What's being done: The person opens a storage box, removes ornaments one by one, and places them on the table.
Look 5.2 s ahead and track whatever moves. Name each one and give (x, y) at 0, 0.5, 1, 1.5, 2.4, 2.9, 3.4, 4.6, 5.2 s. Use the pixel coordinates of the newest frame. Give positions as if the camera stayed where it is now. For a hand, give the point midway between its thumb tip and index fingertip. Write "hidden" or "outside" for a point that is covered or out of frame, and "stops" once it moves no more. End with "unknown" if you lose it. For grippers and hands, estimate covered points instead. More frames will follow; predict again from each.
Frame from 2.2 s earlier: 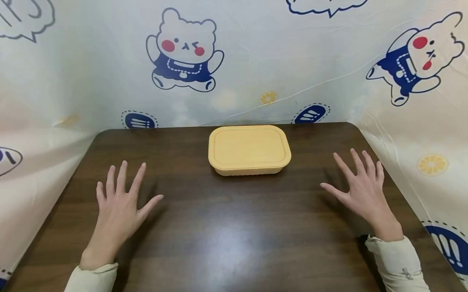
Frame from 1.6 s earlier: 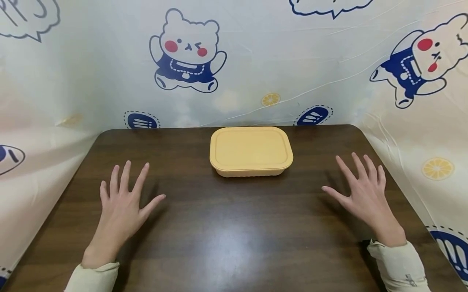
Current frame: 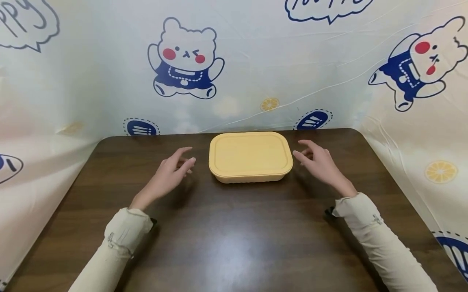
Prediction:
left hand: (187, 153) (202, 151) (202, 155) (202, 156) (202, 158) (202, 157) (203, 158) (203, 152) (203, 150)
right hand: (290, 147) (279, 148) (276, 151) (276, 151) (277, 152) (277, 151) (277, 151) (279, 146) (286, 147)

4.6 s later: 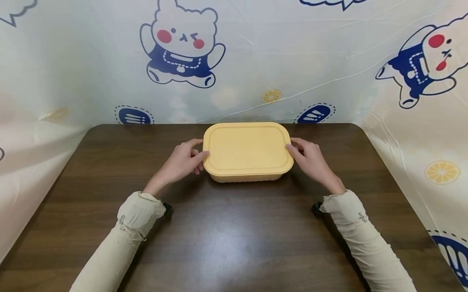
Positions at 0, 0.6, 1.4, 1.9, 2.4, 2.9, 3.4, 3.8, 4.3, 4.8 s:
yellow box lid: (248, 148) (251, 147) (250, 163) (249, 186) (250, 209) (249, 219) (248, 210) stops
left hand: (200, 147) (200, 145) (196, 161) (195, 185) (197, 210) (196, 220) (198, 209) (198, 205) (193, 190) (192, 157)
right hand: (281, 142) (288, 143) (290, 160) (290, 182) (289, 206) (288, 215) (283, 206) (283, 201) (286, 185) (277, 159)

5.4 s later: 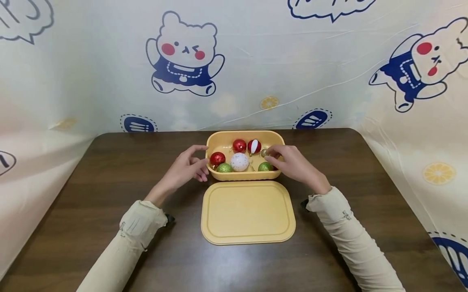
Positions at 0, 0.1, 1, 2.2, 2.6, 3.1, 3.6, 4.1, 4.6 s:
green glitter ornament: (265, 168) (265, 168) (262, 169) (262, 162) (266, 159) (273, 155) (278, 150) (289, 143) (298, 142)
right hand: (259, 158) (258, 159) (251, 167) (253, 160) (257, 157) (264, 153) (270, 147) (282, 141) (292, 137)

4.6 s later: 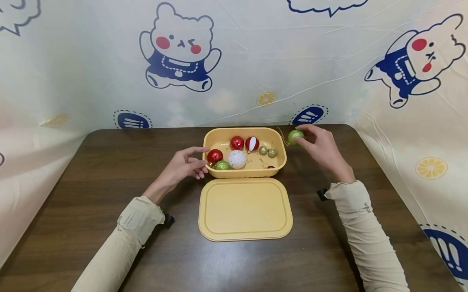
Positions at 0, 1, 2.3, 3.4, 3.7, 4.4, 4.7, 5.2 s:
green glitter ornament: (295, 138) (298, 149) stops
right hand: (289, 134) (289, 143) (289, 139) (252, 138) (241, 143) (230, 156) stops

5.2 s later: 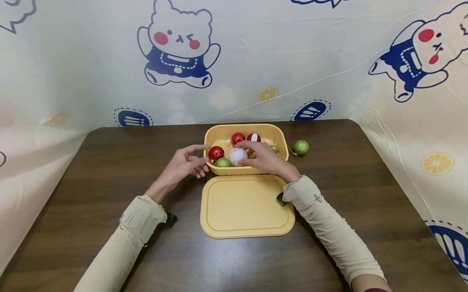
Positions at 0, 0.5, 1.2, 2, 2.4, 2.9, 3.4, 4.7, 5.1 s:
white ball ornament: (238, 157) (239, 156) (240, 153) (252, 145) (256, 142) (259, 139) (272, 135) (314, 136) (321, 140)
right hand: (230, 156) (230, 154) (232, 151) (245, 143) (250, 139) (255, 137) (268, 133) (310, 134) (317, 139)

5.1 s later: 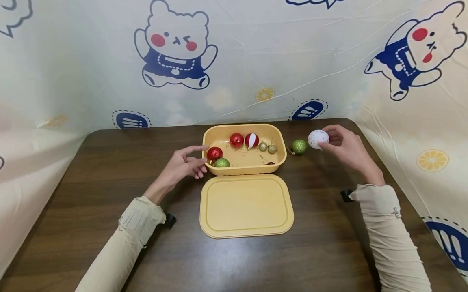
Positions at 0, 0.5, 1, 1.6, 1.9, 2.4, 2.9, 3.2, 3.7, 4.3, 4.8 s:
white ball ornament: (318, 140) (318, 147) (315, 150) stops
right hand: (315, 138) (314, 145) (311, 149) (312, 146) (312, 142) (308, 138) (293, 137) (283, 137) (256, 138) (232, 154) (229, 165)

